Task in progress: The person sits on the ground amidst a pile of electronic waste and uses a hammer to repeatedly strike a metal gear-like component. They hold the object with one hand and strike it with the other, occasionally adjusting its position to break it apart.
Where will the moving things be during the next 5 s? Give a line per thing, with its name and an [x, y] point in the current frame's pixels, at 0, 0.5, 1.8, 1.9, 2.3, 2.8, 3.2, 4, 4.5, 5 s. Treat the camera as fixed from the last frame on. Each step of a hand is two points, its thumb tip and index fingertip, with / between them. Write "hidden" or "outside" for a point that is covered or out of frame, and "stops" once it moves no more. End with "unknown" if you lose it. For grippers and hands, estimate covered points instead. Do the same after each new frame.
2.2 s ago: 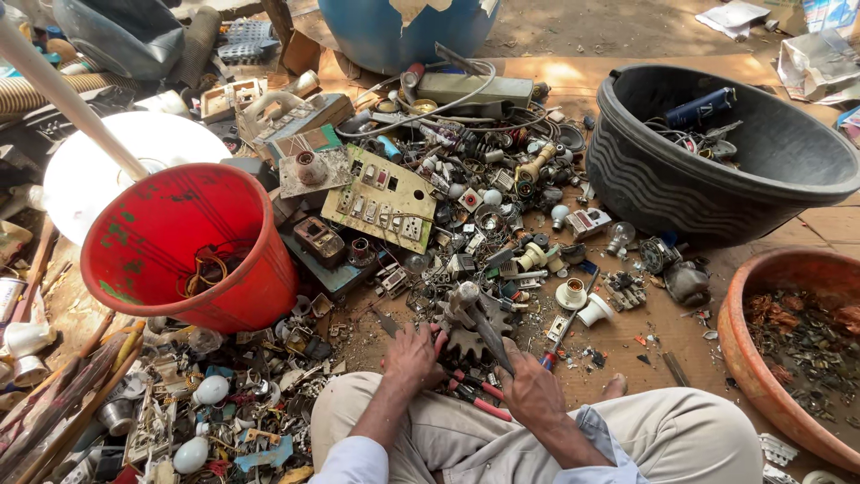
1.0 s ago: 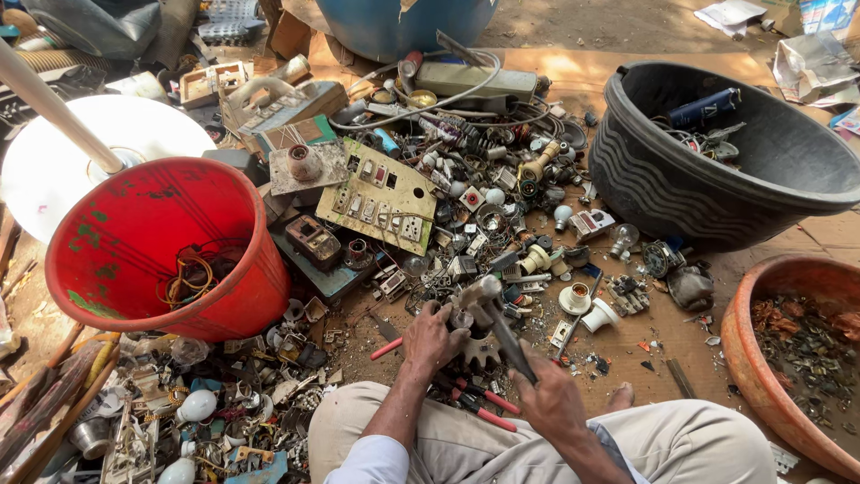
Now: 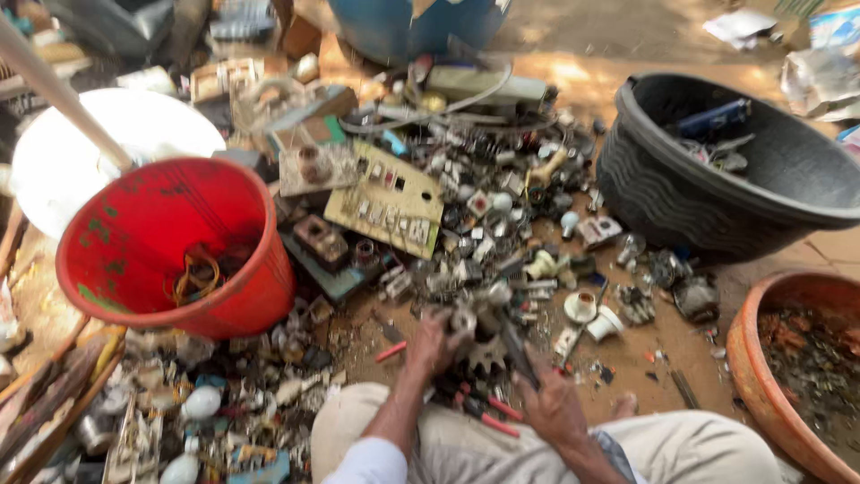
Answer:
metal hammer: [508, 333] [513, 366] stops
red-handled pliers: [399, 347] [443, 348] [436, 358] stops
dark round socket piece: [462, 323] hidden [420, 364] [431, 360] [405, 367] [241, 476] hidden hidden hidden hidden
left hand: [468, 334]/[453, 311] [431, 307]/[446, 304] [404, 361]/[426, 348] [413, 362]/[436, 350] [388, 356]/[403, 352] outside/[240, 477] outside [535, 418]/[515, 394] [440, 342]/[440, 342] [456, 341]/[448, 335]
right hand: [517, 377]/[528, 340] [514, 392]/[518, 373] [613, 343]/[609, 348] [757, 356]/[728, 346] [525, 389]/[525, 371] [532, 395]/[534, 375] [559, 394]/[562, 373] [579, 469]/[573, 433] [582, 467]/[571, 436] [552, 451]/[541, 419]

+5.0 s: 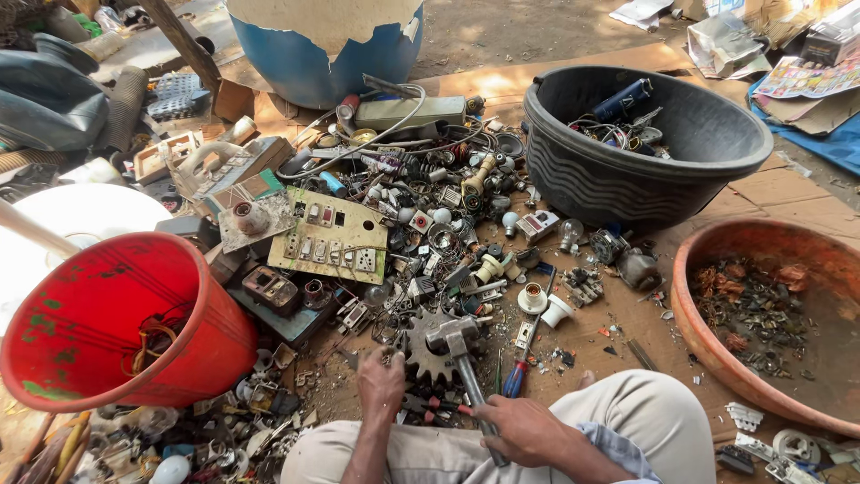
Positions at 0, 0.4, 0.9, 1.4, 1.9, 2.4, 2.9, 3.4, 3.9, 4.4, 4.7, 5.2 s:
metal hammer: [469, 378] [469, 378] [469, 378] [469, 378] [469, 378] [469, 378] [469, 378] [469, 378] [469, 378] [469, 369] [461, 355] [464, 357]
long cream plastic lamp holder: [480, 175] [480, 175] [464, 171] [460, 225] [437, 366] [442, 390] [445, 391] [418, 384] [418, 380] [411, 369] [414, 366] [381, 343]
left hand: [397, 357]/[392, 353] [392, 346]/[390, 346] [387, 342]/[387, 343] [390, 344]/[387, 342] [430, 377]/[425, 353] [440, 406]/[432, 383] [442, 405]/[435, 382] [406, 369]/[418, 371] [414, 378]/[421, 371] [414, 381]/[397, 378] [410, 379]/[395, 363] [377, 361]/[380, 362]
right hand: [485, 443]/[476, 415] [488, 300]/[488, 283] [441, 186]/[459, 166] [471, 237]/[473, 228] [440, 387]/[445, 368] [443, 415]/[433, 380] [448, 415]/[434, 384] [437, 386]/[431, 382] [444, 400]/[443, 385] [455, 364]/[461, 380] [453, 374]/[466, 370] [456, 372]/[467, 381]

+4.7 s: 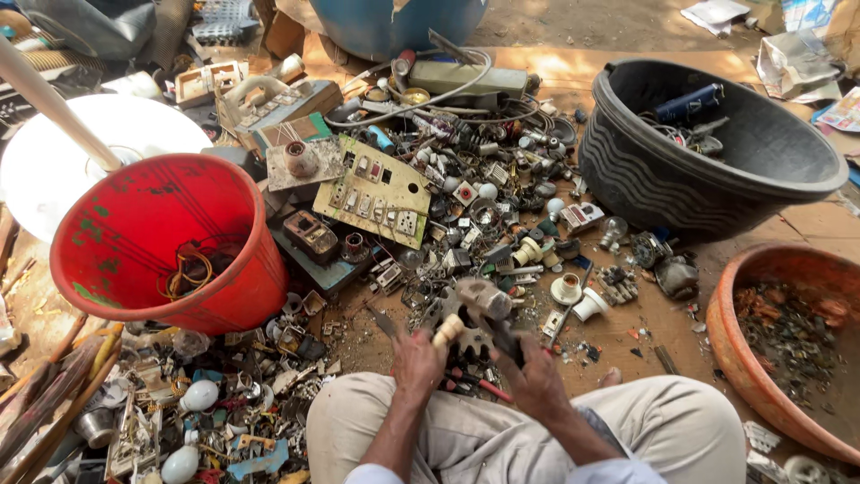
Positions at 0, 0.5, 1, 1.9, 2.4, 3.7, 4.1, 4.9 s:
metal hammer: [500, 332] [501, 334] [478, 335] [524, 307] [561, 308] [655, 350] [504, 311] [512, 336]
long cream plastic lamp holder: [445, 335] [413, 307] [435, 326] [440, 320] [439, 315] [433, 321] [434, 317] [425, 328]
left hand: [441, 347]/[427, 329] [409, 324]/[410, 326] [437, 335]/[426, 322] [432, 341]/[409, 301] [422, 334]/[399, 293] [417, 341]/[395, 295] [418, 335]/[398, 290] [417, 340]/[416, 314]
right hand: [497, 349]/[507, 347] [497, 348]/[503, 358] [476, 352]/[486, 360] [511, 335]/[520, 335] [525, 336]/[520, 333] [573, 352]/[559, 326] [499, 342]/[501, 341] [511, 345]/[507, 363]

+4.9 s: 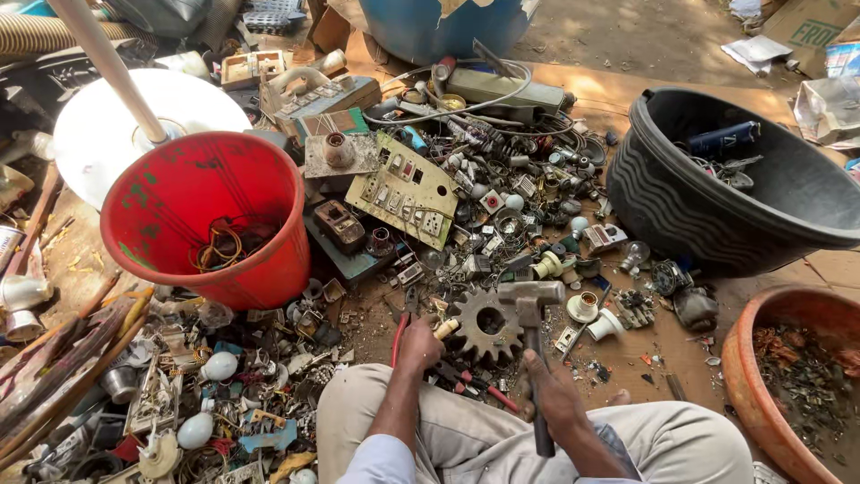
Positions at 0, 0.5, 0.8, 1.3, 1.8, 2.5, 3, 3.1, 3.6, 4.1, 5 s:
metal hammer: [533, 347] [547, 365] [530, 374] [534, 379] [534, 379] [534, 379] [534, 379] [534, 379] [534, 379] [526, 371] [489, 330]
long cream plastic lamp holder: [443, 331] [418, 312] [438, 329] [467, 357] [427, 325] [325, 362] hidden hidden hidden hidden hidden
small cream socket fragment with metal contacts: hidden hidden hidden [486, 355] [488, 347] [482, 352] [486, 351] [485, 351] [487, 357] [461, 327] [459, 316]
left hand: [434, 342]/[436, 316] [418, 313]/[427, 300] [430, 325]/[459, 315] [464, 361]/[487, 331] [435, 327]/[434, 315] [332, 371]/[332, 354] [88, 437]/[81, 427] [75, 468]/[38, 453] [478, 363]/[469, 339] [456, 324]/[455, 318] [453, 325]/[456, 317]
right hand: [532, 355]/[526, 373] [529, 360]/[531, 369] [517, 375]/[528, 374] [494, 363]/[492, 350] [498, 359]/[501, 341] [490, 361]/[491, 345] [493, 358]/[496, 342] [493, 361]/[497, 344] [498, 365]/[497, 349] [519, 367]/[537, 365] [489, 356]/[503, 319]

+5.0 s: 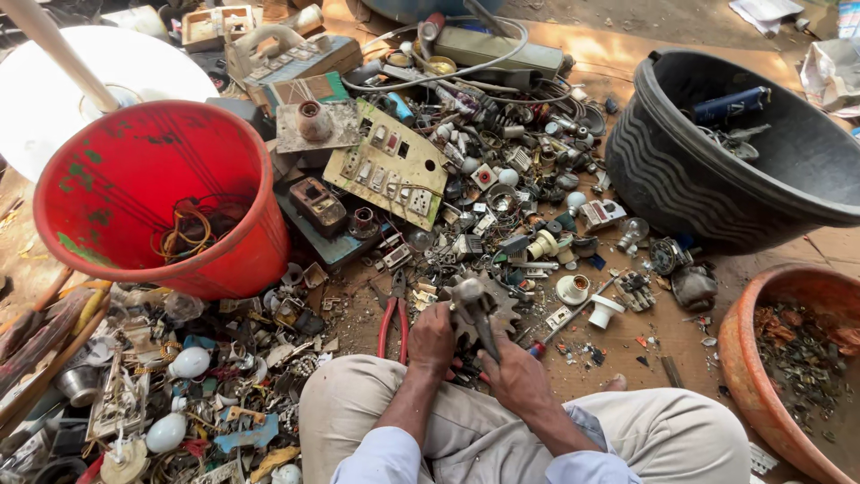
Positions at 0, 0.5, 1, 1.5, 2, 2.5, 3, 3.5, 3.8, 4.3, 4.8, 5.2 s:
metal hammer: [482, 325] [488, 325] [491, 332] [499, 333] [546, 362] [533, 361] [530, 356] [530, 356] [530, 356] [530, 356] [532, 358] [536, 351]
small cream socket fragment with metal contacts: [450, 308] [451, 307] [452, 307] [447, 309] [443, 309] [440, 309] [475, 343] hidden hidden hidden hidden hidden
cream plastic shard: [425, 296] [425, 296] [425, 296] [425, 296] [425, 296] [425, 296] [425, 296] [425, 296] [427, 295] [432, 293] [448, 295] [447, 293]
left hand: [444, 318]/[446, 309] [445, 311]/[444, 308] [441, 319]/[445, 312] [440, 326]/[442, 324] [416, 311]/[416, 303] [444, 314]/[446, 305] [475, 344]/[483, 343] [330, 306]/[341, 309] [436, 299]/[431, 287] [444, 307]/[435, 297] [451, 297]/[449, 286] [450, 293]/[449, 283]
right hand: [482, 353]/[497, 313] [486, 354]/[499, 310] [490, 360]/[500, 317] [490, 355]/[503, 322] [542, 352]/[541, 355] [525, 365]/[539, 359] [485, 355]/[487, 344] [583, 340]/[581, 337] [632, 347]/[638, 343] [671, 341]/[671, 332] [528, 355]/[544, 343] [525, 350]/[528, 350]

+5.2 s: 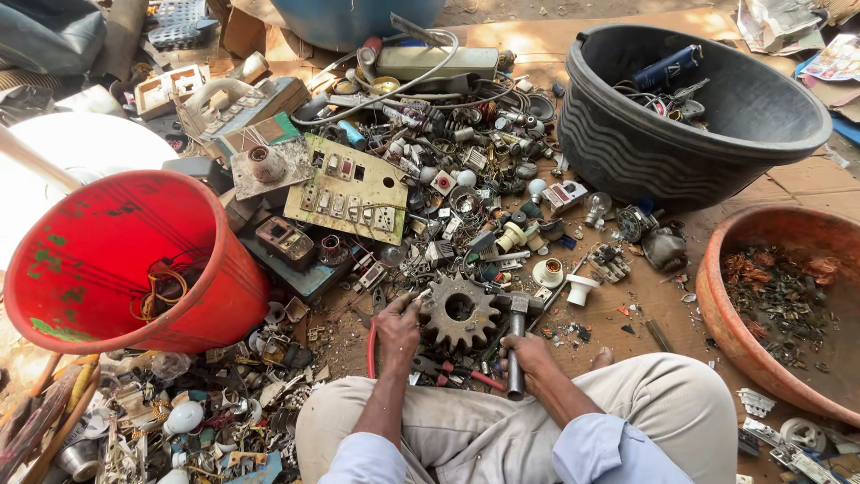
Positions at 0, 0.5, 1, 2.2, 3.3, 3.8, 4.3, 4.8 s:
metal hammer: [517, 339] [519, 336] [477, 332] [488, 332] [467, 319] stops
cream plastic shard: [419, 298] [433, 309] [424, 309] [389, 297] [424, 309] [433, 303] stops
left hand: [418, 299]/[416, 289] [430, 317]/[431, 312] [421, 313]/[419, 313] [382, 303]/[389, 304] [419, 311]/[421, 320] stops
right hand: [503, 340]/[507, 339] [505, 347]/[513, 341] [474, 362]/[488, 322] [481, 356]/[485, 323] [468, 349]/[478, 313] [473, 343]/[482, 310] [467, 349]/[475, 320] [467, 344]/[480, 305]

